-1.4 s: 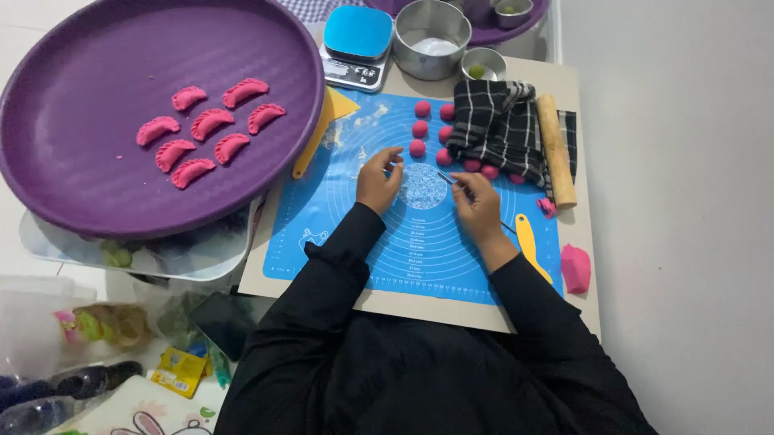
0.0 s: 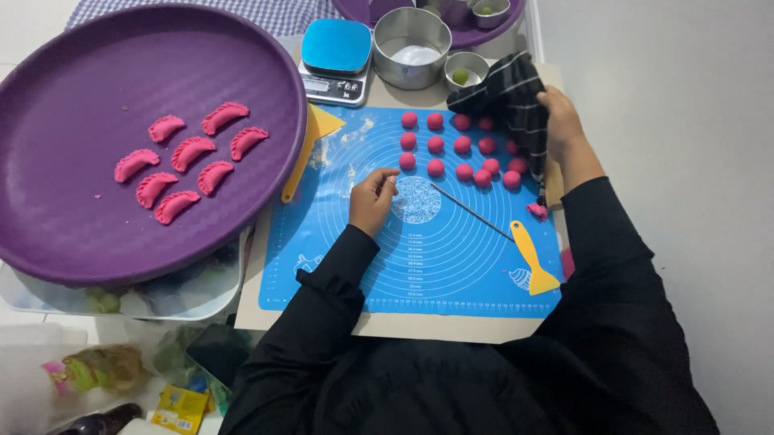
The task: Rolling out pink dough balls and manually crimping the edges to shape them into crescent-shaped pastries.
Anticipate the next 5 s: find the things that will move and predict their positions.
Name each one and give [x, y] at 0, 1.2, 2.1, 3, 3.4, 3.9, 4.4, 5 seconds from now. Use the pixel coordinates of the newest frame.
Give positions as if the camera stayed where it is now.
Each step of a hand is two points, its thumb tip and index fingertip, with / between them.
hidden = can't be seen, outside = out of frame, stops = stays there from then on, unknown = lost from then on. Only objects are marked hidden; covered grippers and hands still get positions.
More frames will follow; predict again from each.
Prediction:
black checkered cloth: [513, 106] [496, 133] stops
pink dough ball: [483, 178] [483, 179] [419, 235] [422, 241] stops
wooden rolling pin: [554, 181] [554, 181] [554, 181] [577, 138] [514, 181] [457, 270] [447, 256] [458, 267]
left hand: [391, 177]/[400, 173] [394, 177]/[403, 173] [401, 181]/[409, 176] [430, 252]/[422, 237] [442, 255]/[426, 221] [409, 212]/[388, 182] [410, 208]/[387, 176] [409, 210]/[390, 185]
right hand: [539, 94]/[532, 100] [477, 189]/[497, 177] [434, 238]/[433, 231] [572, 152]/[579, 125] [488, 204]/[488, 159] [434, 248]/[426, 223] [433, 217]/[439, 183] [438, 220]/[443, 185]

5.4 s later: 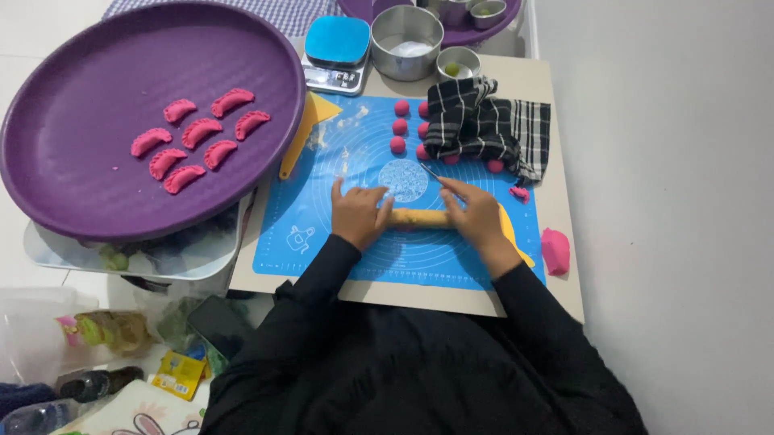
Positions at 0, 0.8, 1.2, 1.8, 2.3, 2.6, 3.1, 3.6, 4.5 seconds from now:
wooden rolling pin: [414, 219] [431, 225] [447, 238] [470, 248] [467, 248] [467, 247] [463, 250] [465, 249] [471, 245]
small yellow spatula: [510, 236] [501, 227] [541, 223] [500, 245] [486, 242] [478, 254] [519, 217] [510, 220] [525, 197]
left hand: [391, 201]/[387, 190] [410, 253]/[404, 233] [417, 271]/[429, 242] [454, 282]/[455, 264] [453, 284]/[453, 267] [452, 286]/[450, 269] [449, 289]/[450, 274] [448, 290]/[451, 275] [450, 293]/[453, 283]
right hand: [442, 194]/[439, 181] [497, 226]/[507, 208] [550, 200]/[556, 199] [521, 245]/[495, 259] [540, 235]/[511, 260] [523, 253]/[498, 276] [583, 184]/[559, 209] [573, 178]/[544, 201] [591, 150]/[558, 176]

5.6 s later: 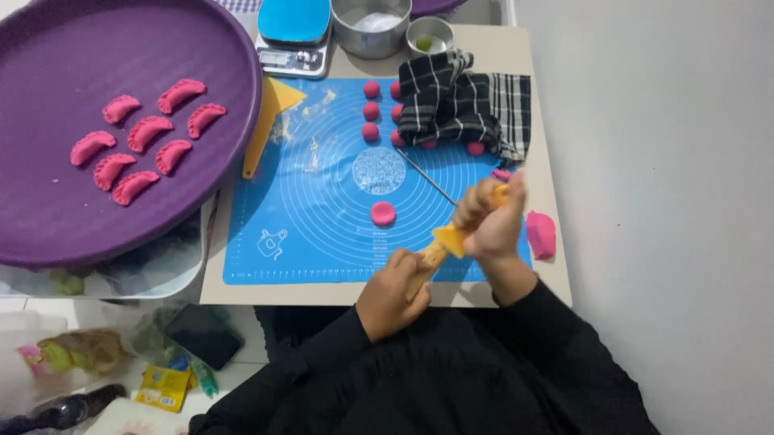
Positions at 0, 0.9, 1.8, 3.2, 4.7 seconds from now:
wooden rolling pin: [439, 249] [432, 249] [432, 241] [432, 237] [315, 185]
small yellow spatula: [468, 225] [460, 223] [466, 214] [468, 206] [504, 201]
left hand: [428, 284]/[427, 271] [418, 275]/[413, 261] [404, 256]/[418, 266] [406, 255]/[414, 263] [309, 238]/[295, 224]
right hand: [523, 171]/[493, 209] [514, 170]/[483, 206] [516, 168]/[490, 196] [524, 160]/[492, 187] [514, 173]/[510, 182]

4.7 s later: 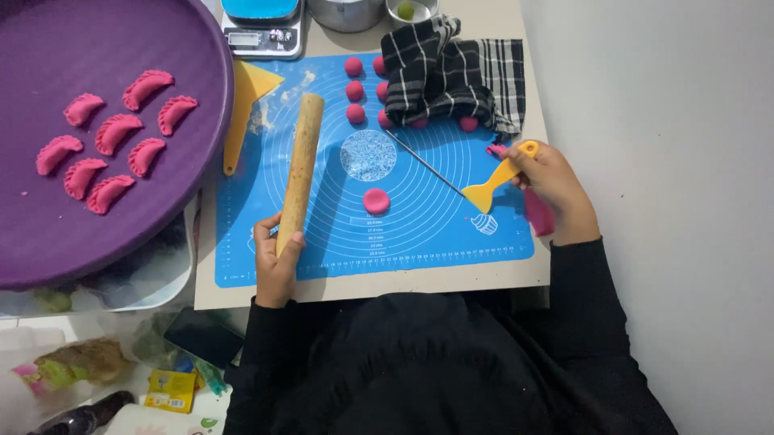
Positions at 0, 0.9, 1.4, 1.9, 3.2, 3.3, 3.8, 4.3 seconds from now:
wooden rolling pin: [300, 176] [287, 179] [288, 178] [291, 178] [274, 182] stops
small yellow spatula: [499, 178] [496, 153] [478, 171] [470, 216] [397, 212] [375, 226] [513, 268] [475, 284]
left hand: [298, 233]/[282, 219] [289, 235]/[276, 220] [291, 236]/[276, 220] [292, 236]/[277, 221] [278, 240]/[267, 224] stops
right hand: [509, 148]/[504, 157] [506, 122]/[504, 131] [487, 141]/[489, 151] [475, 190]/[476, 198] [403, 189]/[406, 189] [381, 203]/[383, 203] [525, 258]/[513, 254] [490, 278]/[488, 281]

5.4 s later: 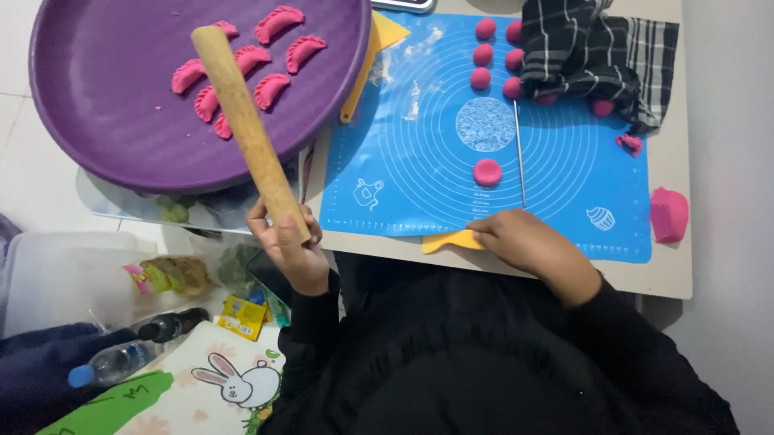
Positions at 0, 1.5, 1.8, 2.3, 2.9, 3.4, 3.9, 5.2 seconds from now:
wooden rolling pin: [252, 135] [317, 130] [269, 138] [275, 142] [278, 145] [277, 147] [284, 147] [484, 169]
small yellow spatula: [461, 240] [475, 210] [408, 199] [452, 191] [368, 207] [365, 183] [351, 180] [601, 178]
thin metal stick: [520, 155] [520, 155] [520, 155] [520, 155] [520, 155] [520, 155] [520, 155] [570, 154]
left hand: [281, 214]/[267, 199] [327, 205]/[313, 187] [289, 213]/[275, 198] [291, 216]/[280, 198] [293, 217]/[281, 200] [294, 216]/[284, 201] [299, 216]/[289, 201] [431, 208]/[438, 187]
right hand: [475, 233]/[469, 230] [490, 203]/[479, 201] [417, 189]/[409, 188] [458, 178]/[453, 175] [370, 195]/[372, 194] [372, 170]/[373, 172] [355, 166]/[359, 167] [624, 202]/[622, 192]

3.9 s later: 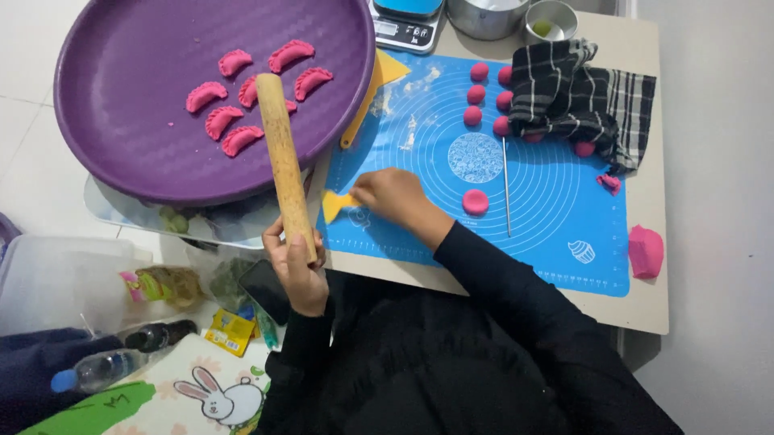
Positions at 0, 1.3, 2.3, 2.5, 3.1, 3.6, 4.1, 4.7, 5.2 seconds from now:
wooden rolling pin: [287, 168] [473, 199] [469, 196] [477, 202] [482, 213] [479, 194] [476, 184] [478, 199] [480, 215]
small yellow spatula: [347, 202] [583, 213] [625, 143] [635, 142] stops
thin metal stick: [507, 186] [559, 189] [625, 145] [634, 129] [631, 143] stops
left hand: [296, 233]/[287, 218] [421, 232]/[429, 213] [421, 228]/[429, 213] [425, 231]/[434, 215] [436, 214]/[449, 210] [457, 171]/[447, 144] [452, 165]/[439, 125] [462, 183]/[451, 141] [465, 212]/[451, 175]
right hand: [352, 189]/[356, 190] [605, 238]/[603, 228] [645, 157]/[648, 163] [627, 152]/[640, 141] [507, 211]/[530, 194] [499, 185]/[519, 187] [493, 162]/[503, 150] [497, 183]/[500, 160] [491, 215]/[508, 177]

